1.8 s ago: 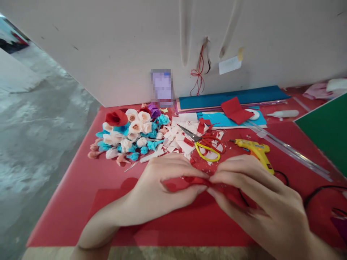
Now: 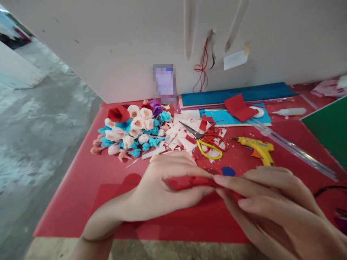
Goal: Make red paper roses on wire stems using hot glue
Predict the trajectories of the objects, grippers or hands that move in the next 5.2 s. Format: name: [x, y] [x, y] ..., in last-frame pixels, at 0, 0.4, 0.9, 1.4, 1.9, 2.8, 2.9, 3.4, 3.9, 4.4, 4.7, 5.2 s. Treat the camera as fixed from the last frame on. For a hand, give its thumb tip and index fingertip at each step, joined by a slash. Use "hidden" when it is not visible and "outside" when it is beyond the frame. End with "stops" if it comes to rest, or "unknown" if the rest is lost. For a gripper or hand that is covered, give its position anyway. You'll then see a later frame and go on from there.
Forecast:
red paper rosebud on wire stem: [201, 181] [202, 181] [204, 178] [204, 172] [207, 167] [207, 165] [204, 162] [201, 162] [200, 163] [203, 167] [201, 161] [208, 163]
left hand: [211, 189]/[217, 182] [211, 188]/[219, 183] [204, 181]/[217, 179] [205, 185]/[218, 175] [210, 181]/[212, 178] [210, 178]/[211, 175] [209, 175]/[211, 168] [206, 172]/[210, 163] [207, 174]/[210, 167] [209, 178]/[215, 171] [211, 173]/[210, 165] [213, 175]/[214, 169]
right hand: [234, 204]/[232, 202] [234, 206]/[233, 202] [221, 178]/[214, 182] [211, 184]/[209, 185] [213, 177]/[212, 189] [212, 171]/[213, 188] [217, 166]/[213, 180] [221, 172]/[213, 170] [220, 176]/[215, 174] [214, 187]/[227, 191] [221, 180]/[233, 180] [237, 170]/[233, 179]

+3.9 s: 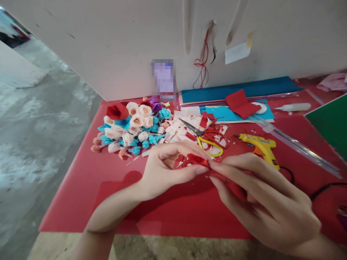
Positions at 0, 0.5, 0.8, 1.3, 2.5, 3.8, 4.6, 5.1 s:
red paper rosebud on wire stem: [198, 160] [201, 165] [200, 158] [207, 160] [210, 156] [221, 157] [219, 159] [218, 159]
left hand: [206, 172]/[209, 164] [208, 176]/[214, 169] [210, 171]/[209, 163] [213, 173]/[213, 166] [210, 163]/[213, 160] [213, 163]/[224, 166] [213, 167]/[226, 163] [212, 165]/[221, 171]
right hand: [219, 173]/[215, 172] [214, 185]/[227, 190] [221, 178]/[233, 178] [237, 168]/[233, 177] [232, 164]/[245, 169] [227, 158]/[227, 154] [219, 166]/[217, 165] [220, 164]/[213, 161]

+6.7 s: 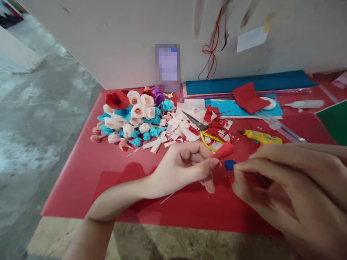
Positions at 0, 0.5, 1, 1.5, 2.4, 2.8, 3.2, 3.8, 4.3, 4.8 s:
red paper rosebud on wire stem: [223, 152] [224, 152] [224, 152] [219, 143] [222, 146] [213, 134] [206, 128] [227, 159] [222, 172] [217, 163]
left hand: [221, 160]/[212, 168] [222, 165]/[214, 173] [222, 165]/[215, 172] [214, 150]/[210, 162] [214, 152]/[212, 164] [206, 142]/[222, 149] [203, 137]/[213, 132] [218, 160]/[233, 149] [215, 159]/[227, 158] [216, 161]/[232, 152]

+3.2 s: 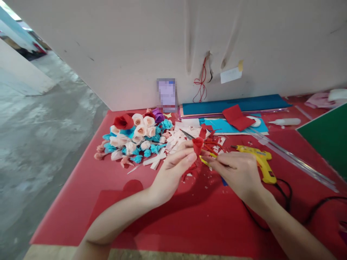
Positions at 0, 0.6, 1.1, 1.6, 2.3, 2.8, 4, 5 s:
red paper rosebud on wire stem: [197, 147] [214, 173] [211, 184] [207, 176] [206, 149] [229, 128] hidden hidden
yellow hot glue gun: [259, 156] [259, 156] [259, 156] [259, 156] [259, 156] [259, 156] [252, 152] [219, 146]
left hand: [194, 154]/[202, 150] [207, 174]/[217, 164] [205, 173]/[214, 172] [206, 174]/[216, 166] [202, 165]/[210, 161] [194, 152]/[194, 156] [183, 151]/[189, 159] [215, 170]/[212, 156]
right hand: [207, 155]/[214, 170] [205, 167]/[201, 175] [205, 169]/[195, 170] [202, 170]/[197, 176] [206, 160]/[209, 180] [223, 136]/[218, 142] [243, 149]/[244, 143] [225, 168]/[228, 163]

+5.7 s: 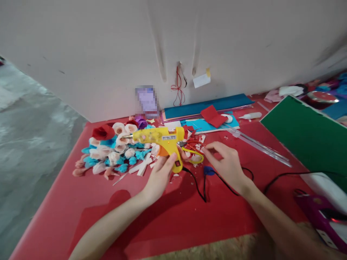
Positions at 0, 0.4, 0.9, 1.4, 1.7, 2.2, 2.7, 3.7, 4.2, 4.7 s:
yellow hot glue gun: [164, 138] [170, 132] [171, 133] [170, 132] [173, 136] [166, 133] [162, 132] [148, 128] [146, 129] [145, 129]
scissors with yellow and red handles: [183, 145] [183, 145] [185, 146] [203, 129] [194, 141] [187, 138] [182, 142] [171, 136] stops
left hand: [177, 153]/[180, 157] [172, 145]/[173, 153] [178, 150]/[177, 160] [177, 151]/[176, 150] [179, 155]/[177, 152] [172, 149]/[173, 140] [171, 147]/[171, 136] [157, 141]/[159, 130] [158, 143]/[161, 132] [157, 142]/[161, 131]
right hand: [202, 149]/[202, 152] [192, 153]/[193, 146] [200, 147]/[199, 144] [210, 140]/[202, 142] [204, 152]/[195, 155] [207, 147]/[196, 145] [204, 147]/[199, 147] [185, 175]/[186, 170] [186, 165]/[186, 160] [192, 136]/[188, 132]

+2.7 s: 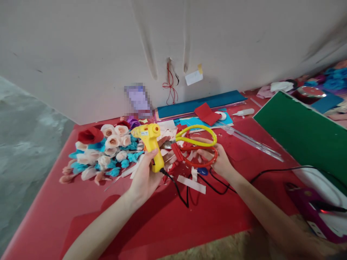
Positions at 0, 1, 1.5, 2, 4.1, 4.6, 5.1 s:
yellow hot glue gun: [149, 134] [135, 129] [135, 130] [135, 130] [175, 150] stops
scissors with yellow and red handles: [173, 143] [162, 137] [163, 138] [163, 137] [227, 133] [229, 132] [226, 133]
left hand: [162, 149]/[162, 137] [146, 143]/[148, 131] [147, 145]/[151, 133] [146, 144]/[151, 132] [180, 167]/[174, 177] stops
right hand: [196, 147]/[192, 147] [180, 176]/[181, 170] [180, 165]/[180, 160] [184, 136]/[181, 132] [307, 104]/[274, 108] [297, 102]/[277, 105] unknown

